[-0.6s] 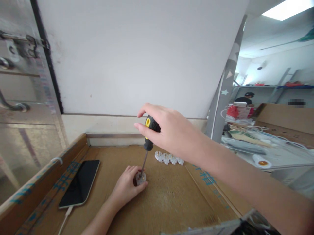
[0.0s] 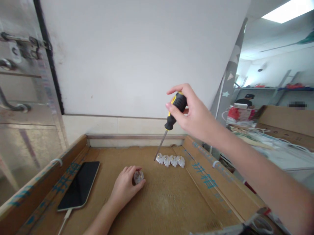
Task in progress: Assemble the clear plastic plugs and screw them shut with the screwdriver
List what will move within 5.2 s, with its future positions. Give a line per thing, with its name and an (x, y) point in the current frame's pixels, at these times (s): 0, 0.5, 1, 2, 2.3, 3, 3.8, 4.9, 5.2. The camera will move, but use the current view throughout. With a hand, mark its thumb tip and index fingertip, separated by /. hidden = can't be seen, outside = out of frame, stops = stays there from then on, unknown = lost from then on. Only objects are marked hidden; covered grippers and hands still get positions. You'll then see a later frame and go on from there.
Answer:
black and yellow screwdriver: (169, 126) (171, 134) (172, 142) (179, 138) (176, 135) (182, 137) (175, 132) (165, 133) (165, 134)
clear plastic plug: (139, 177) (136, 172) (130, 163) (130, 161) (131, 160) (133, 159) (130, 160) (130, 156) (130, 155)
left hand: (143, 180)/(142, 171) (139, 174)/(138, 166) (132, 164)/(132, 157) (131, 162)/(129, 153) (131, 161)/(128, 154) (131, 161)/(134, 156) (130, 160)/(133, 156) (131, 159)/(134, 151) (132, 159)/(135, 151)
right hand: (168, 108)/(167, 97) (169, 118)/(169, 108) (170, 122)/(173, 120) (181, 110)/(185, 116) (177, 108)/(179, 115) (187, 111)/(190, 118) (178, 105)/(182, 116) (167, 109)/(170, 119) (167, 108)/(170, 118)

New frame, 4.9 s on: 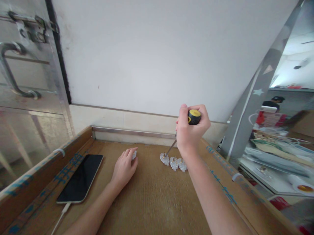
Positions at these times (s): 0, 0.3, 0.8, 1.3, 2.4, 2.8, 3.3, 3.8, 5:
black and yellow screwdriver: (179, 135) (178, 136) (184, 144) (176, 146) (173, 148) (172, 148) (169, 148) (169, 148) (163, 145)
clear plastic plug: (164, 159) (164, 160) (164, 175) (153, 192) (152, 191) (152, 190) (152, 190) (149, 188) (149, 189)
left hand: (135, 158)/(138, 149) (136, 158)/(139, 149) (155, 180)/(154, 163) (157, 196)/(154, 185) (156, 198)/(155, 186) (156, 197)/(155, 184) (154, 196)/(155, 184) (150, 196)/(156, 184) (150, 190)/(157, 186)
right hand: (184, 104)/(187, 117) (184, 103)/(186, 117) (186, 105)/(192, 117) (183, 94)/(187, 113) unknown

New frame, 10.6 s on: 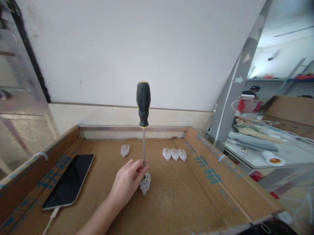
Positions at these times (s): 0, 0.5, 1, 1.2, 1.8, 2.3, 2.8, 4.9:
black and yellow screwdriver: (144, 125) (144, 127) (149, 127) (152, 127) (158, 131) (156, 133) (161, 126) (162, 166)
left hand: (146, 167)/(147, 167) (146, 168)/(147, 167) (150, 172)/(149, 172) (151, 184)/(149, 174) stops

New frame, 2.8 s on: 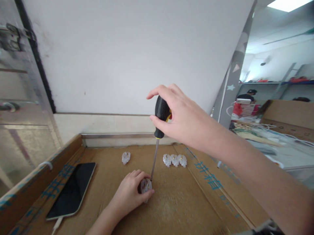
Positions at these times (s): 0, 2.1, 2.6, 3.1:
black and yellow screwdriver: (158, 135) (163, 173) stops
right hand: (156, 116)/(149, 100) (168, 180)/(167, 177) stops

